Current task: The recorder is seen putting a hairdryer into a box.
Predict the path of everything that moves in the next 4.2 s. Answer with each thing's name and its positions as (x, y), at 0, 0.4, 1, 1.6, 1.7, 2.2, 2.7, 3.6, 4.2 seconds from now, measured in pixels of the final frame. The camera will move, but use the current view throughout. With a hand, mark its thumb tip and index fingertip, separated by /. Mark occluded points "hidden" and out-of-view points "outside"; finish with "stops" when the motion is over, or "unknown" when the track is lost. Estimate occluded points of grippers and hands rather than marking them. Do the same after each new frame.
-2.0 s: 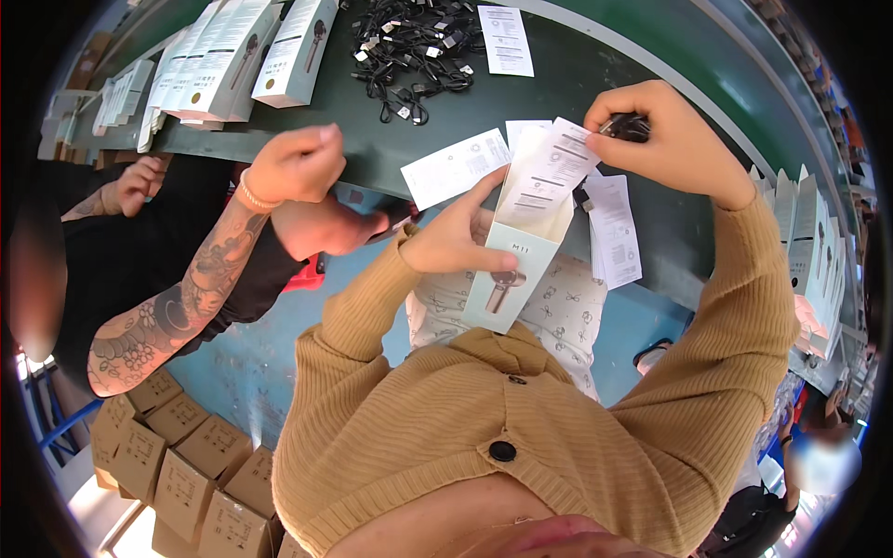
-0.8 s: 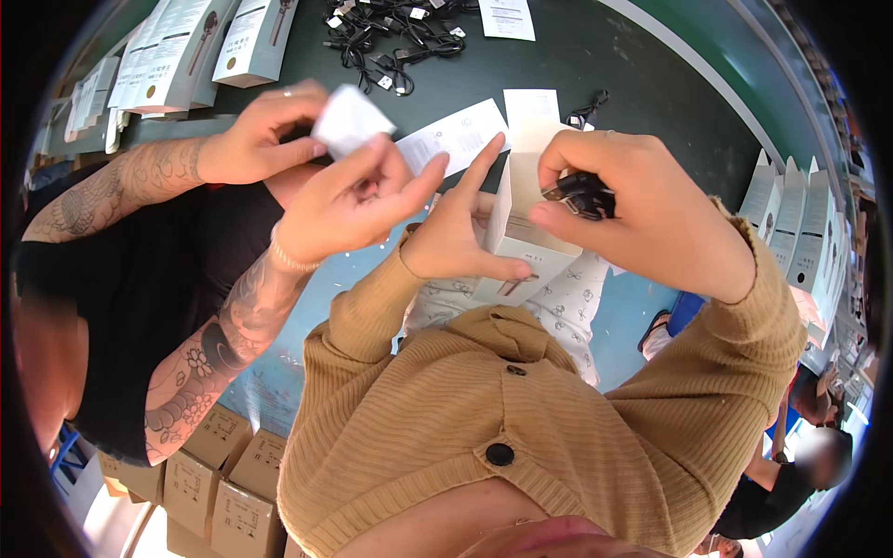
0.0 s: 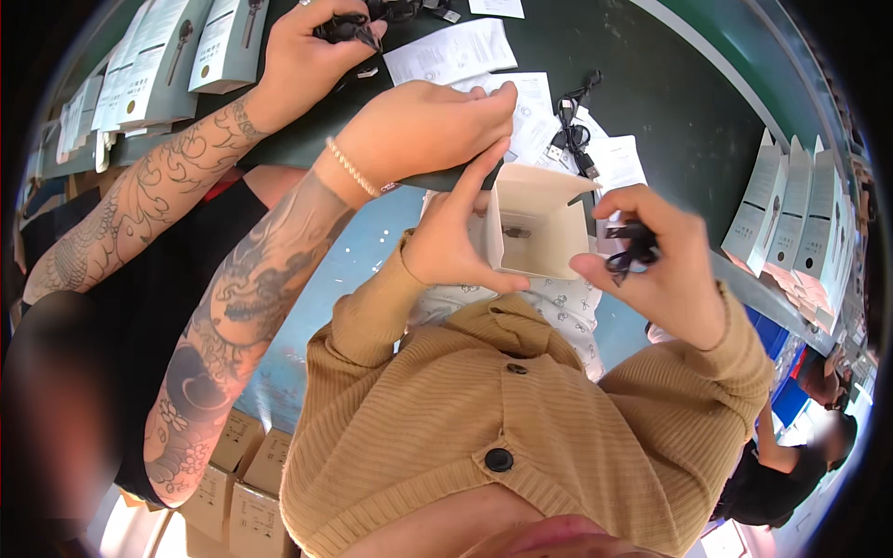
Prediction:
pale blue hairdryer box: (537, 223) (509, 206) (508, 215) (526, 241) (562, 233) (739, 205) (742, 197) stops
pale blue hairdryer box: (230, 42) (230, 42) (230, 42) (230, 42) (230, 42) (230, 42) (235, 11) (309, 115) (514, 225)
white instruction leaflet: (497, 7) (497, 7) (497, 7) (497, 7) (497, 7) (497, 7) (497, 7) outside (698, 266)
white instruction leaflet: (618, 165) (618, 165) (607, 192) (611, 184) stops
bunch of black USB cables: (632, 247) (591, 197) (611, 205) (666, 210) (672, 277) (738, 246) (662, 170) outside (818, 240)
left hand: (518, 284)/(500, 140) (529, 274)/(524, 172) (505, 237)/(507, 171) (518, 280)/(525, 204) (571, 260)/(564, 191) (679, 244)/(660, 131) (238, 38)/(181, 36) (342, 251)/(303, 125) (479, 329)/(474, 203)
right hand: (588, 251)/(611, 224) (564, 216)/(566, 174) (595, 205)/(609, 179) (628, 209)/(649, 182) (632, 266)/(662, 239) (721, 227)/(737, 245) (621, 146)/(634, 121) outside (767, 211)/(765, 182)

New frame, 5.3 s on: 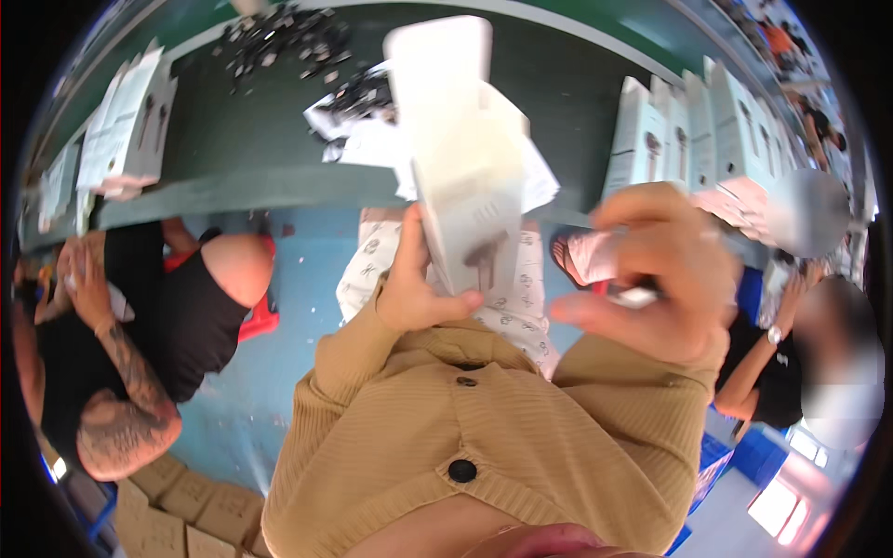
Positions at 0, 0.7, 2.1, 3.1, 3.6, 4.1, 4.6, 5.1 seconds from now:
pale blue hairdryer box: (467, 188) (685, 154) (699, 138) stops
pale blue hairdryer box: (142, 123) (142, 123) (148, 92) (407, 163) (486, 197) (494, 212) (469, 250) (537, 160)
white instruction leaflet: (494, 166) (494, 166) (486, 166) (535, 157) (624, 107) hidden hidden hidden
bunch of black USB cables: (635, 293) (730, 199) hidden (583, 167) (744, 173) (637, 135) hidden hidden
left hand: (478, 298)/(454, 199) (617, 218)/(629, 167) (158, 116)/(122, 101) (411, 243)/(369, 159) (457, 276)/(434, 183) (461, 294)/(446, 203) (460, 307)/(448, 221) (540, 230)/(511, 151)
right hand: (541, 311)/(607, 268) (692, 193)/(714, 197) (502, 227)/(502, 192) (562, 163)/(563, 156) (695, 128)/(699, 108) (584, 149)/(600, 112) (561, 261)/(530, 233) (581, 260)/(619, 204)

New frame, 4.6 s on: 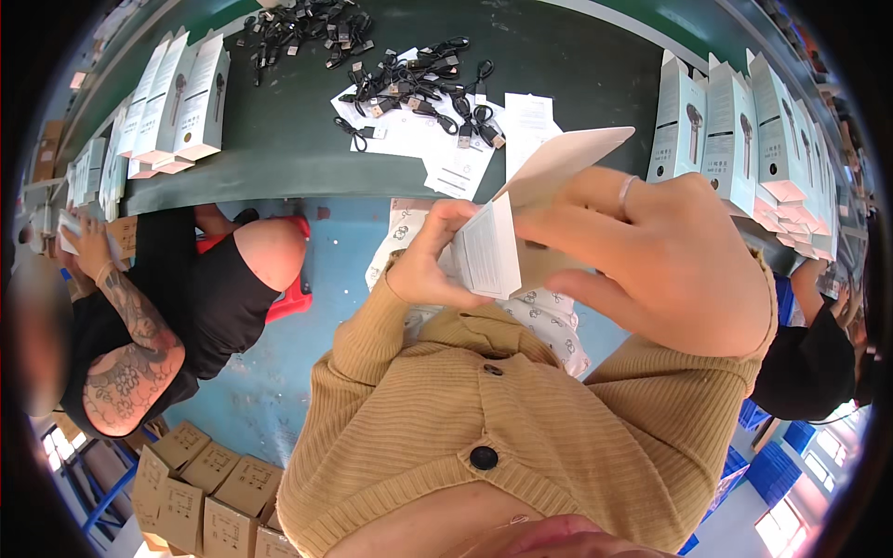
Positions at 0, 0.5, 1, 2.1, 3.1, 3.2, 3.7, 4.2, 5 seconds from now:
pale blue hairdryer box: (500, 244) (578, 151) (716, 124) (706, 120) stops
pale blue hairdryer box: (204, 100) (204, 100) (204, 100) (204, 100) (215, 96) (222, 103) (444, 184) (495, 206) (474, 191)
white instruction leaflet: (530, 128) (530, 128) (530, 128) (537, 142) (585, 134) (601, 134) (569, 110) hidden hidden
left hand: (488, 301)/(479, 213) (571, 229)/(544, 144) (718, 129)/(666, 101) unknown
right hand: (589, 265)/(557, 235) (611, 264)/(654, 207) (702, 228)/(732, 215) (555, 195)/(556, 164) (644, 159)/(643, 147) (670, 157)/(671, 147) (682, 111)/(678, 89) (631, 283)/(615, 206) (564, 366)/(596, 279)

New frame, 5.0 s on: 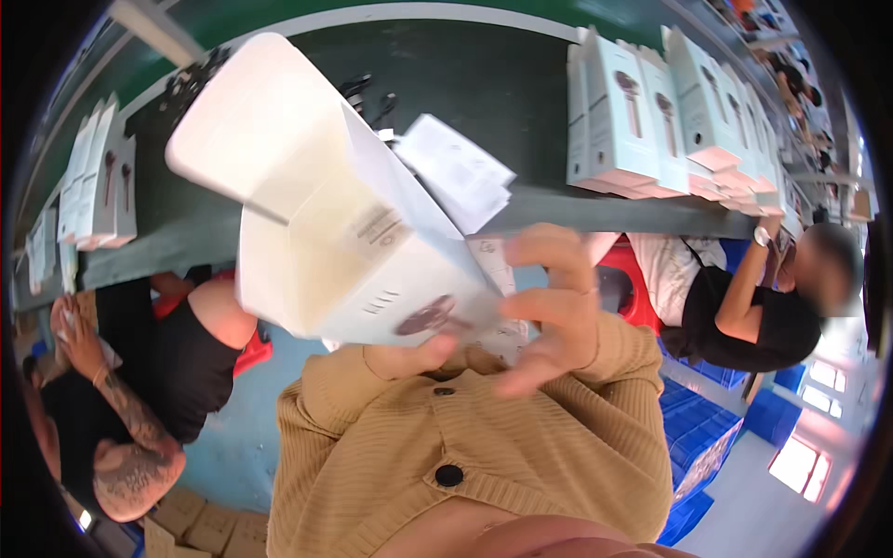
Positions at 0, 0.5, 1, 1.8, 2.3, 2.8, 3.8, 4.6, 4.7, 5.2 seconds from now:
pale blue hairdryer box: (363, 244) (678, 102) (585, 102) (585, 102) (585, 102) (585, 102) (585, 102) hidden hidden hidden
pale blue hairdryer box: hidden hidden (142, 191) (153, 157) (327, 239) (321, 284) (392, 257) (653, 79) (650, 71) (674, 109)
white instruction leaflet: (294, 189) (294, 189) (316, 237) (388, 260) (403, 227) (305, 283) hidden hidden hidden hidden
left hand: (443, 340)/(417, 246) (312, 169)/(258, 133) (310, 270)/(306, 241) (165, 186)/(125, 171) (344, 319)/(280, 236) (361, 349)/(302, 268) (415, 329)/(358, 248) (607, 94)/(596, 74) (623, 99)/(612, 89) (665, 137)/(620, 87)
right hand: (487, 389)/(497, 304) (677, 160)/(705, 136) (506, 205)/(487, 154) (466, 242)/(450, 230) (511, 182)/(472, 163) (353, 90)/(342, 78) (441, 333)/(419, 263) (645, 112)/(674, 107) (642, 113)/(672, 101) (677, 247)/(707, 239)

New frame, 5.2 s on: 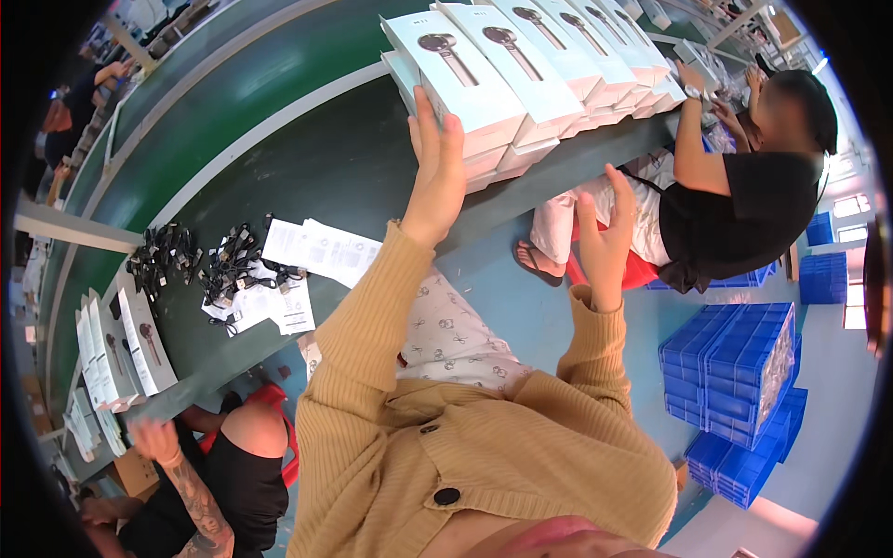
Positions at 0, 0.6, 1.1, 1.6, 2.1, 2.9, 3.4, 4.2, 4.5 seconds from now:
pale blue hairdryer box: (453, 81) (550, 55) (535, 56) (519, 53) stops
pale blue hairdryer box: (144, 342) (144, 342) (144, 342) (144, 337) (184, 374) (292, 340) (279, 364) (244, 355) (237, 357)
white instruction leaflet: hidden hidden (346, 229) (352, 237) (371, 236) (378, 200) (301, 274) hidden hidden
left hand: (456, 114)/(423, 93) (583, 91)/(526, 68) (562, 101)/(492, 55) (151, 341)/(122, 348) (206, 392)/(176, 382) (331, 398)/(288, 350) (323, 410)/(285, 356) (305, 403)/(271, 351) (304, 405)/(266, 358)
right hand: (579, 195)/(609, 167) (609, 212)/(617, 193) (574, 184)/(579, 162) (359, 289)/(326, 261) (391, 286)/(374, 274) (377, 189)/(364, 175) (247, 259)/(223, 275) (172, 259)/(153, 246) (208, 223)/(201, 222)

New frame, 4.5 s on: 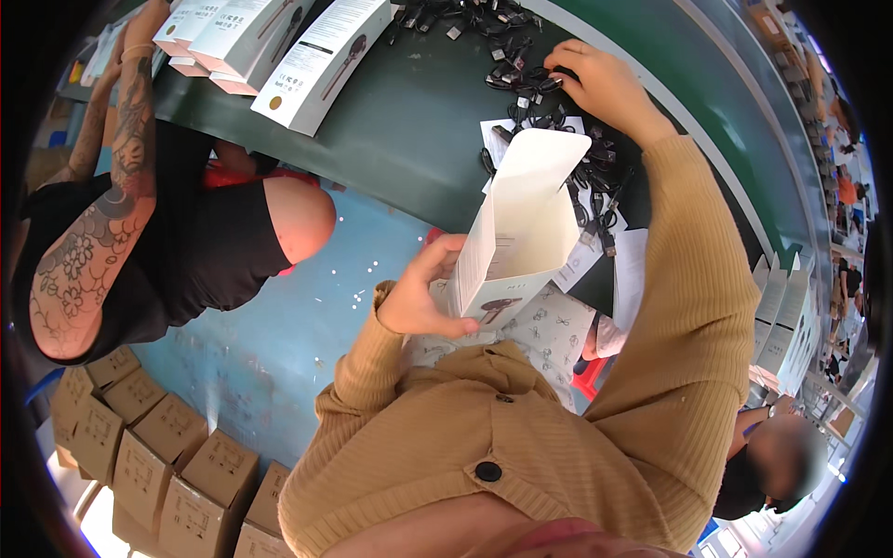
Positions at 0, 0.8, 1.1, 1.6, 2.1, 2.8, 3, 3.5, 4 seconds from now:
pale blue hairdryer box: (516, 244) (516, 262) (518, 279) (620, 306) (735, 312) (750, 325) stops
pale blue hairdryer box: (324, 63) (324, 63) (324, 63) (324, 63) (324, 63) (406, 172) (495, 251) (559, 304) (478, 274)
white instruction leaflet: (629, 272) (629, 272) (629, 272) (629, 272) (629, 272) (631, 273) (662, 279) (656, 347) (477, 294)
left hand: (477, 327)/(477, 241) (475, 337)/(475, 253) (479, 338)/(475, 255) (569, 383)/(572, 270) (395, 108)/(360, 56) (444, 254)/(413, 148) (511, 339)/(511, 235) (530, 370)/(543, 269) (474, 359)/(458, 270)
right hand: (561, 72)/(551, 59) (535, 69)/(539, 56) (700, 168)/(698, 145) (580, 383)/(625, 357) (724, 323)/(745, 318) (630, 310)/(638, 299) (676, 298)/(684, 293) (677, 341)/(676, 332) (555, 90)/(546, 68)

